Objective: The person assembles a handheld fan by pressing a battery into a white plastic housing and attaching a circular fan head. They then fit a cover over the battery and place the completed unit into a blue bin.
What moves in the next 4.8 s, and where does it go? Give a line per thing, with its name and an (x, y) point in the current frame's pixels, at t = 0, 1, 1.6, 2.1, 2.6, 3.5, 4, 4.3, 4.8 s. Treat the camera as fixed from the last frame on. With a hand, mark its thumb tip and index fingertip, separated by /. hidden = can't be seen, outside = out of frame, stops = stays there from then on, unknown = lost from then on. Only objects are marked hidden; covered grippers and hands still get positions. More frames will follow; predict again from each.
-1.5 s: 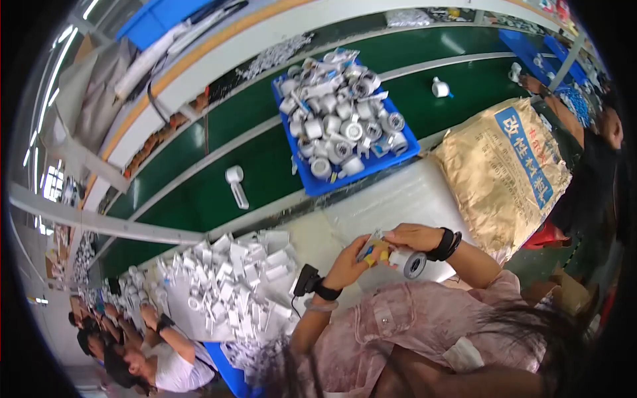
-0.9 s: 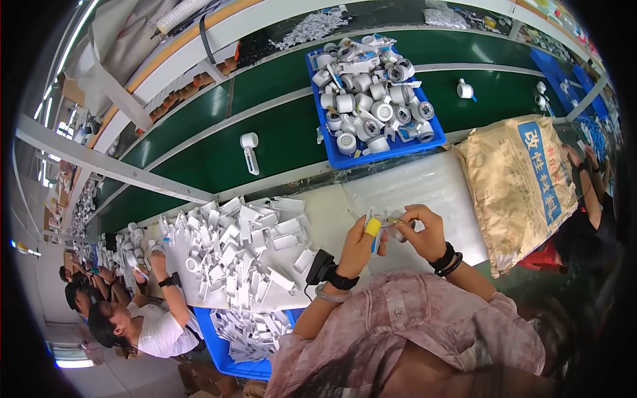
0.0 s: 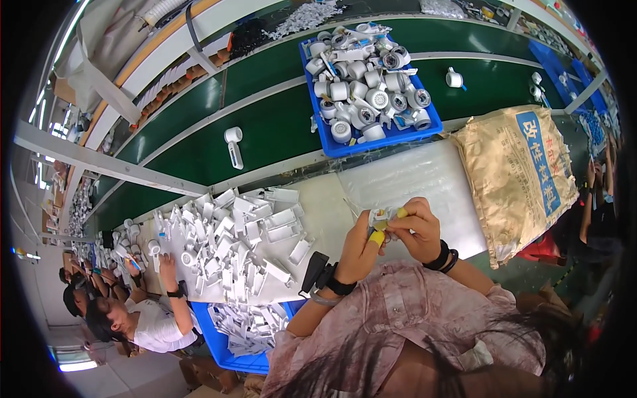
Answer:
white handheld fan with blue battery: (384, 221) (387, 222) (398, 236) (416, 235) (407, 215) (411, 199) (394, 226) (389, 227) (392, 210)
white handheld fan with blue battery: (455, 79) (455, 79) (455, 79) (455, 79) (438, 81) (531, 131) stops
left hand: (376, 235)/(381, 214) (384, 232)/(385, 220) (392, 240)/(397, 235) (408, 230)/(417, 228) (397, 212)/(400, 211) (402, 199)/(405, 196) (376, 223)/(390, 214) (369, 232)/(378, 220) (380, 236)/(381, 219)
right hand: (392, 229)/(392, 224) (394, 228)/(394, 223) (405, 241)/(406, 239) (432, 228)/(431, 217) (435, 91)/(436, 76) (524, 138)/(534, 131) (418, 234)/(385, 204) (417, 222)/(387, 208) (412, 216)/(399, 175)

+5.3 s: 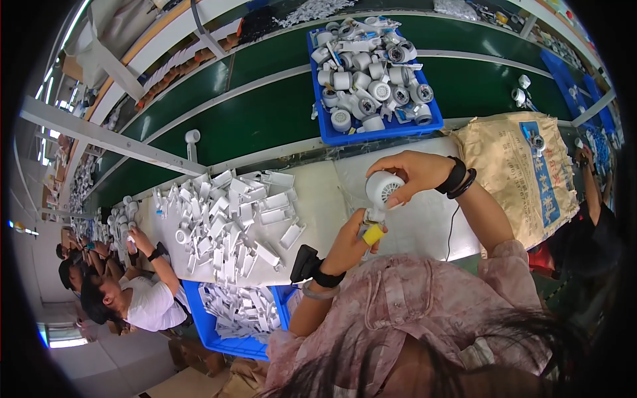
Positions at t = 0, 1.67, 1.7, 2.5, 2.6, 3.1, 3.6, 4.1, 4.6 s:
white handheld fan with blue battery: (379, 202) (253, 286) (252, 288) (265, 269) (269, 267) (275, 261) (286, 251) (293, 239) (296, 224)
white rectangular battery cover: (292, 235) (294, 234) (294, 234) (339, 211) (335, 210) (320, 236) (323, 246) (332, 240) (333, 227)
left hand: (377, 231)/(378, 218) (251, 282)/(252, 271) (250, 284)/(250, 274) (268, 258)/(268, 251) (272, 255)/(272, 249) (279, 249)/(280, 241) (291, 237)/(289, 229) (306, 232)/(291, 220) (307, 218)/(293, 207)
right hand: (392, 206)/(369, 178) (312, 236)/(299, 226) (311, 236)/(298, 228) (339, 220)/(351, 204) (333, 224)/(346, 206) (334, 254)/(328, 232) (335, 260)/(326, 240) (335, 247)/(338, 240) (345, 227)/(338, 234)

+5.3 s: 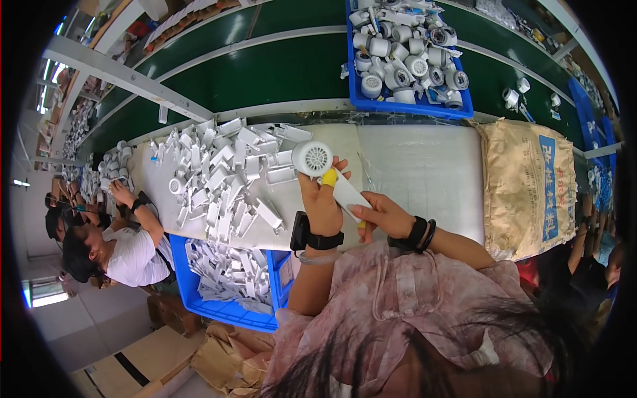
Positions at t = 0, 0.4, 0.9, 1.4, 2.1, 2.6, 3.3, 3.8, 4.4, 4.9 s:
white handheld fan with blue battery: (327, 173) (369, 125) (288, 66) (280, 75) (227, 76) stops
white rectangular battery cover: (349, 197) (352, 169) (276, 87) (267, 99) hidden hidden hidden hidden hidden hidden
white handheld fan with blue battery: (513, 100) (513, 100) (513, 100) (499, 87) (492, 99) (439, 164) (444, 196) (435, 173) stops
left hand: (331, 172)/(320, 153) (349, 152)/(342, 137) (280, 86)/(270, 74) (264, 109)/(254, 99) (447, 146)/(437, 113) (416, 175)/(416, 155) (402, 182)/(409, 161) (402, 179)/(407, 166) (410, 192)/(416, 174) (414, 196)/(418, 178)
right hand: (354, 209)/(350, 211) (374, 183)/(367, 188) (481, 111)/(480, 109) (486, 99)/(497, 91) (494, 98)/(483, 82) (435, 198)/(424, 194) (439, 203)/(431, 207) (434, 177)/(441, 173) (430, 190)/(433, 184) (429, 190)/(433, 185)

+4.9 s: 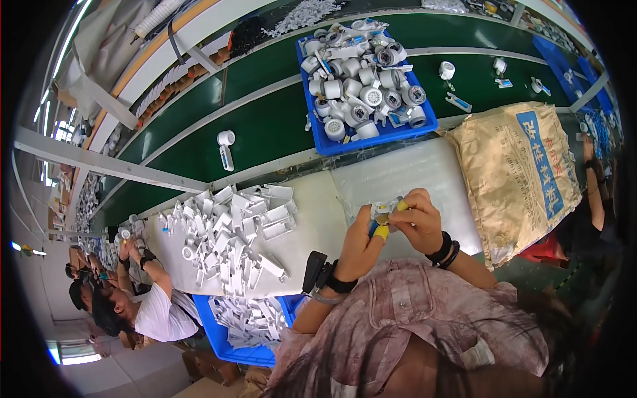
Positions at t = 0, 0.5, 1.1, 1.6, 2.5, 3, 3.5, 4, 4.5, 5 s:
white handheld fan with blue battery: (385, 214) (375, 213) (364, 217) (374, 216) (363, 216) (266, 146) (228, 144) stops
white handheld fan with blue battery: (451, 84) (451, 84) (451, 84) (451, 84) (451, 84) (451, 84) (433, 100) (437, 92) (416, 181) (414, 201)
left hand: (380, 231)/(381, 213) (376, 223)/(380, 213) (370, 221)/(373, 216) (376, 226)/(379, 218) (363, 222)/(369, 214) (252, 145)/(259, 141) (299, 180)/(296, 170) (383, 190)/(390, 184) (395, 192)/(399, 186) (374, 223)/(377, 199)
right hand: (393, 221)/(393, 217) (390, 219)/(386, 214) (382, 222)/(379, 218) (387, 228)/(384, 219) (385, 223)/(384, 216) (444, 135)/(446, 131) (435, 121)/(441, 123) (444, 119)/(447, 127) (425, 203)/(424, 174) (411, 215)/(402, 220)

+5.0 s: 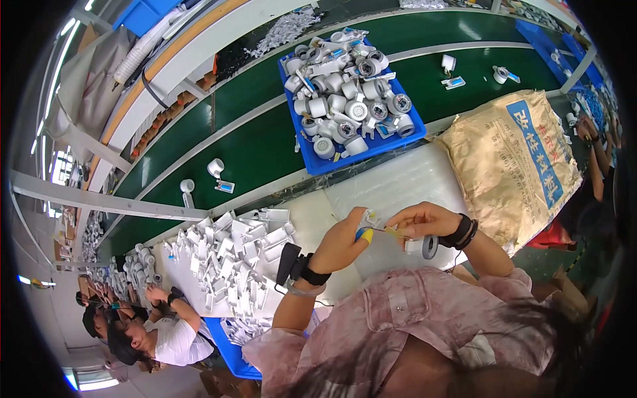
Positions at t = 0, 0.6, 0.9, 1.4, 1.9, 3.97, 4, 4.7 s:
white handheld fan with blue battery: (392, 235) (370, 225) (364, 222) (362, 227) (363, 227) (367, 223) (367, 222) (370, 227)
left hand: (369, 240)/(371, 217) (368, 229)/(364, 221) (367, 227)/(365, 216) (371, 240)/(368, 216) (375, 241)/(374, 221) (378, 237)/(380, 224) (378, 237)/(380, 224) (381, 242)/(384, 229)
right hand: (405, 231)/(396, 236) (392, 225)/(391, 223) (389, 226)/(387, 222) (391, 232)/(389, 228) (391, 233)/(388, 229) (392, 234)/(388, 230) (393, 235)/(388, 231) (393, 240)/(387, 235)

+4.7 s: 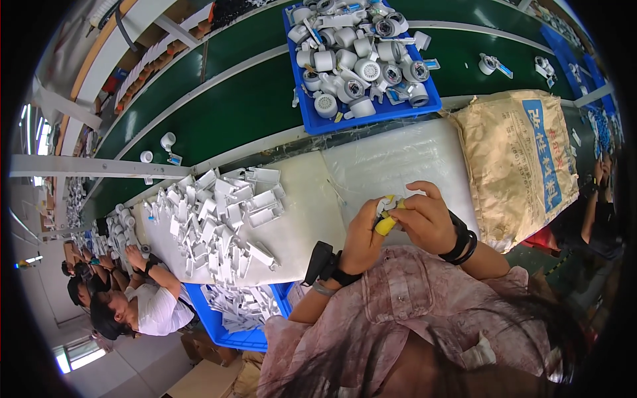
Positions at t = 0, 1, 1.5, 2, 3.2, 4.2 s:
white handheld fan with blue battery: (389, 207) (264, 105) (232, 94) stops
white handheld fan with blue battery: (424, 50) (424, 50) (432, 67) (438, 166) (396, 223) (384, 197)
left hand: (384, 217)/(389, 204) (243, 128)/(242, 124) (312, 163)/(312, 154) (405, 172)/(415, 178) (366, 212)/(363, 189) (370, 210)/(374, 188)
right hand: (399, 218)/(395, 213) (429, 72)/(425, 53) (439, 76)/(444, 77) (431, 155)/(436, 158) (393, 221)/(385, 223) (396, 206)/(395, 202)

